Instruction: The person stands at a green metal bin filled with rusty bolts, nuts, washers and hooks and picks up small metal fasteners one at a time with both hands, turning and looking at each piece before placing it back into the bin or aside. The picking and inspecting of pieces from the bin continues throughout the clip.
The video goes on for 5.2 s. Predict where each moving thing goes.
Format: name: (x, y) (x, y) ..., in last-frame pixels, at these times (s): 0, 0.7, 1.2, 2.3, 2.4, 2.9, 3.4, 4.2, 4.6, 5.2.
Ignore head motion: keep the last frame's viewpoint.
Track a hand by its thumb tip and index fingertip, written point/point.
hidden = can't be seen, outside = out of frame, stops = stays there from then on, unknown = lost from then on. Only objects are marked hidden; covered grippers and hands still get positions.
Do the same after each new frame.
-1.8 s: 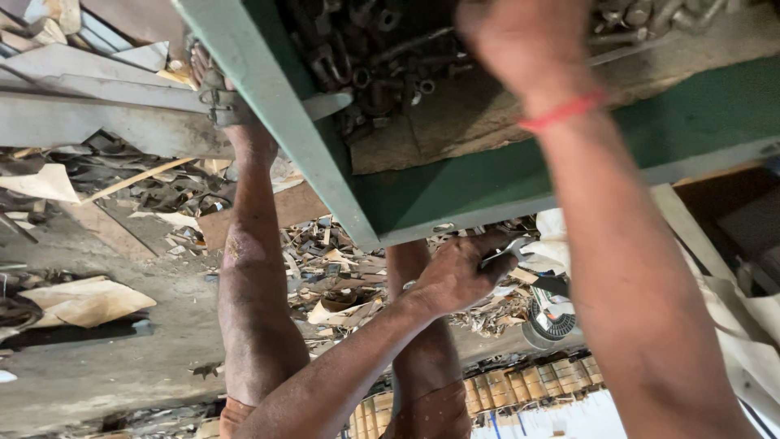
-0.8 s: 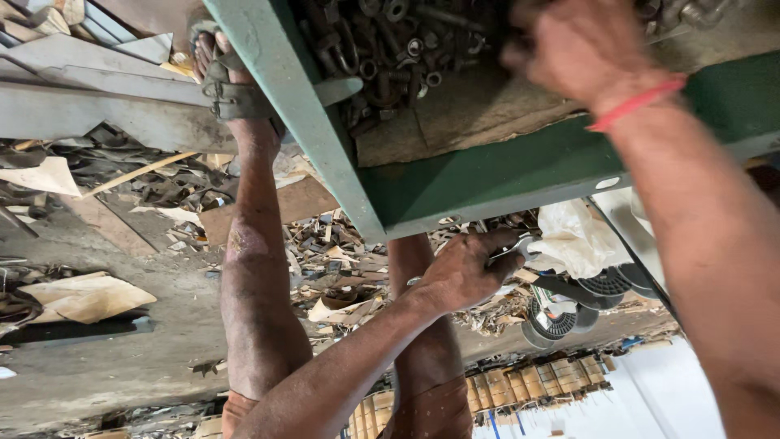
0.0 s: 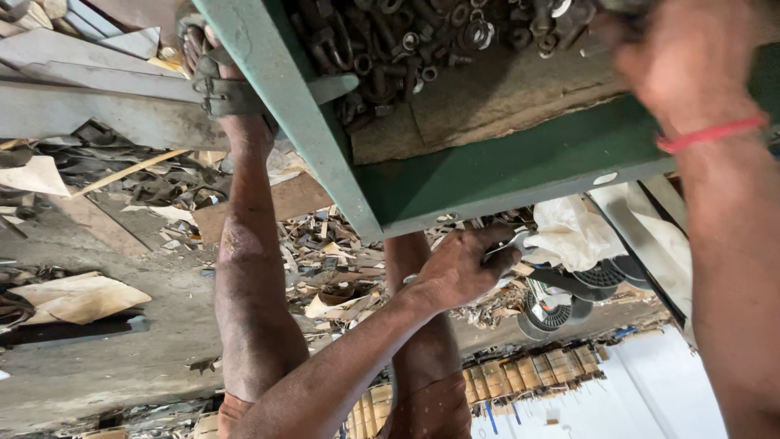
handful of metal nuts: hidden hidden hidden (558, 75) (575, 83) (580, 23) hidden hidden hidden hidden
steel hex nut: hidden hidden hidden (502, 83) (523, 89) hidden hidden hidden hidden hidden
right hand: (609, 24)/(643, 11) (559, 89)/(550, 62) (483, 51)/(493, 27) (513, 107)/(505, 75) (540, 110)/(526, 85) outside/(574, 23) unknown

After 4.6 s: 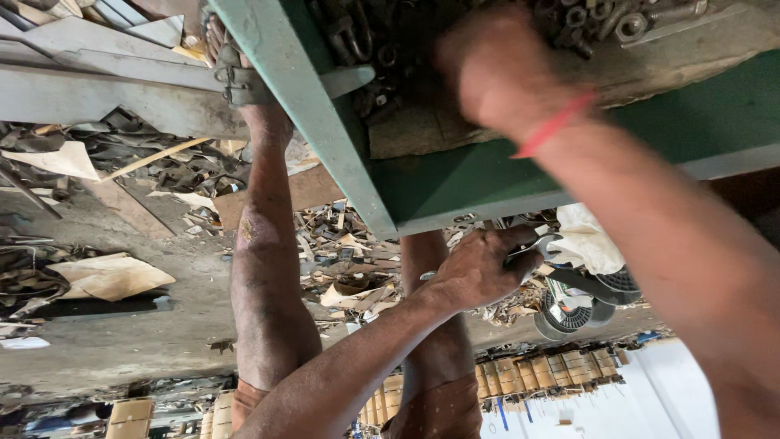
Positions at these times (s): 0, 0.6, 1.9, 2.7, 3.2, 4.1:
shiny steel hex nut: hidden hidden hidden (588, 50) (664, 12) hidden
right hand: (469, 67)/(475, 60) (634, 53)/(669, 36) (476, 85)/(478, 52) (622, 47)/(603, 49) outside/(695, 5) (509, 13)/(514, 14)

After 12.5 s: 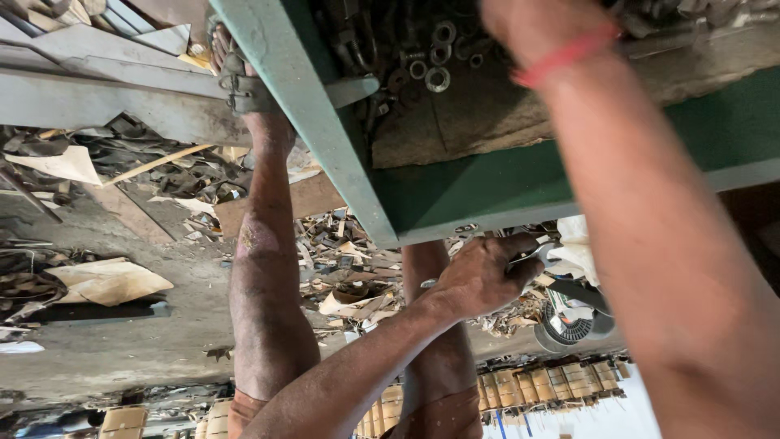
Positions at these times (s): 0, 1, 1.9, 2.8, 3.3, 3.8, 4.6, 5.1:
right hand: (506, 10)/(520, 17) (649, 8)/(658, 22) (511, 65)/(500, 39) (441, 58)/(450, 46) unknown

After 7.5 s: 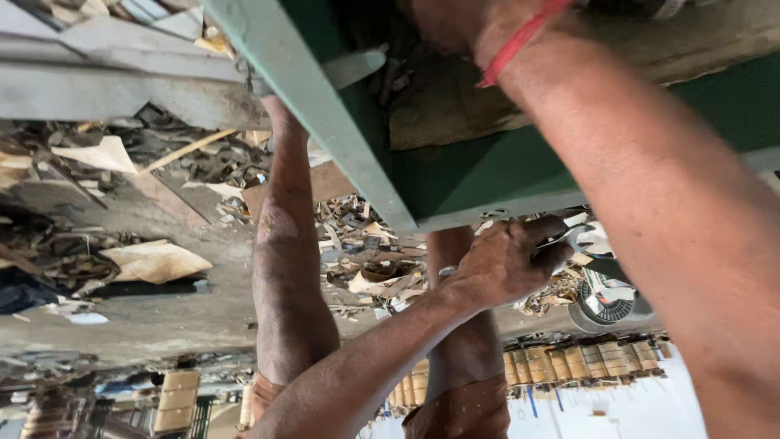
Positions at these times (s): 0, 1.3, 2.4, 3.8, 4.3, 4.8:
left hand: (567, 253)/(564, 229) (571, 250)/(566, 225) (579, 250)/(581, 221) (573, 252)/(575, 227) (576, 251)/(576, 232) (568, 250)/(566, 228)
right hand: (447, 11)/(457, 11) outside (592, 42)/(597, 31) (565, 54)/(578, 41) (642, 43)/(633, 29) (493, 52)/(502, 39)

